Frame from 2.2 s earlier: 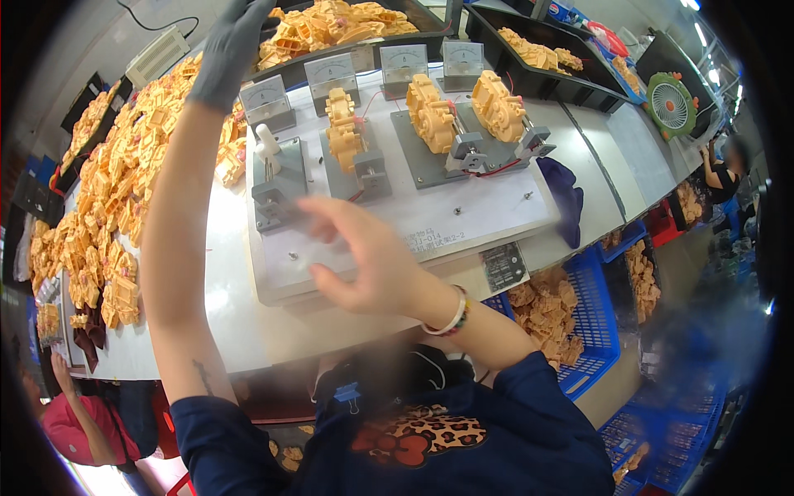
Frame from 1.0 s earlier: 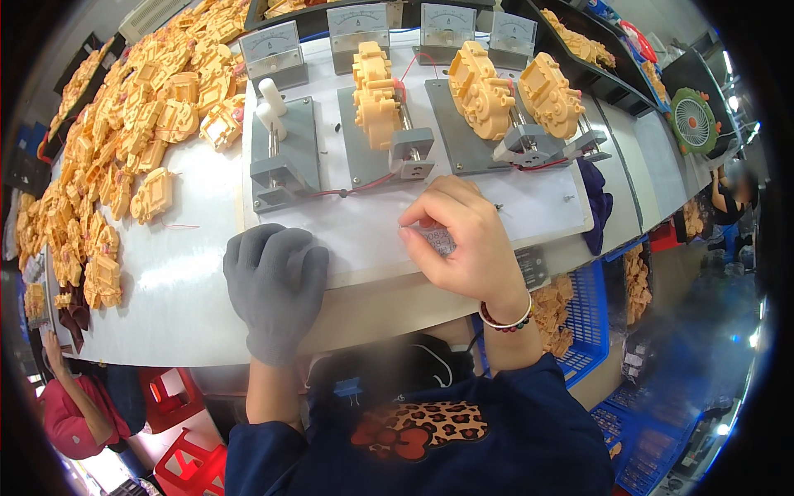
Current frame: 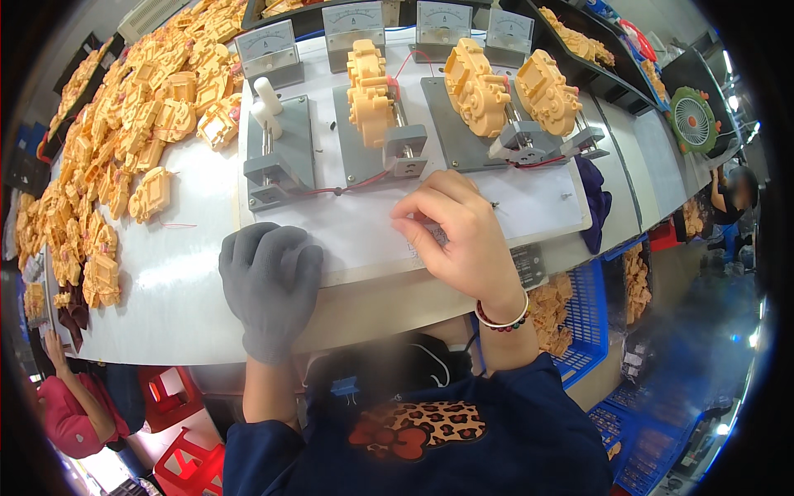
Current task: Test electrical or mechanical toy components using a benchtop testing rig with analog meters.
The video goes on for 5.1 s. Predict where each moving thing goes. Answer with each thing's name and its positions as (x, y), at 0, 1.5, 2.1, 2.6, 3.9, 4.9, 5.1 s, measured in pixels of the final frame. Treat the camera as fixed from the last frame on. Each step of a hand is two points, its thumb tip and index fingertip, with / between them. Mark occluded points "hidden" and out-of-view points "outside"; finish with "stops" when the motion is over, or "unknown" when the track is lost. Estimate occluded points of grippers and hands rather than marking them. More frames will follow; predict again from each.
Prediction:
yellow plastic toy gearbox: (370, 94) (365, 68) hidden hidden hidden hidden hidden
left hand: (305, 249)/(297, 241) (382, 94)/(356, 86) outside (307, 262)/(305, 251) (300, 234)/(295, 236) stops
right hand: (404, 222)/(406, 217) (423, 253)/(403, 183) (421, 256)/(406, 163) (507, 211)/(516, 190) (495, 209)/(496, 201) stops

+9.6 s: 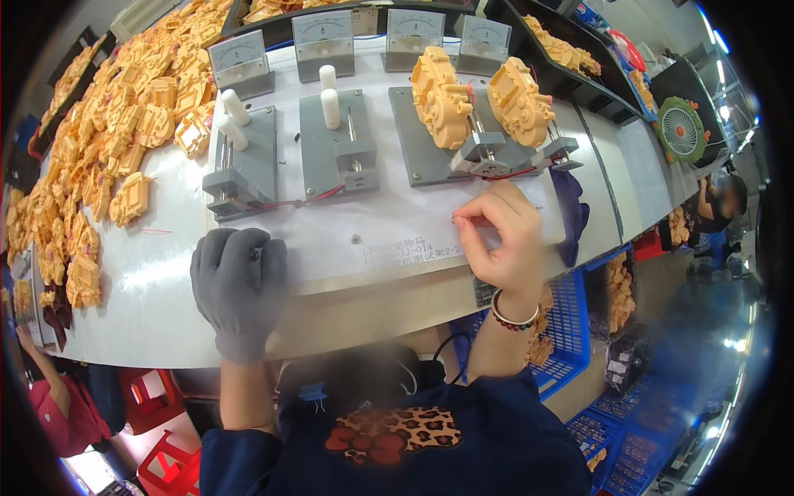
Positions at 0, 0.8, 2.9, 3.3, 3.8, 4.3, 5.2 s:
left hand: (266, 247)/(261, 246) (408, 83)/(379, 64) (245, 267)/(236, 266) (246, 265)/(237, 265) (247, 265)/(237, 264) (247, 265)/(237, 264) (528, 168)/(539, 125)
right hand: (462, 220)/(468, 219) (472, 203)/(497, 147) (540, 209)/(538, 213) (539, 210)/(542, 210) (535, 206)/(542, 205) (537, 205)/(541, 203) (535, 188)/(556, 161)

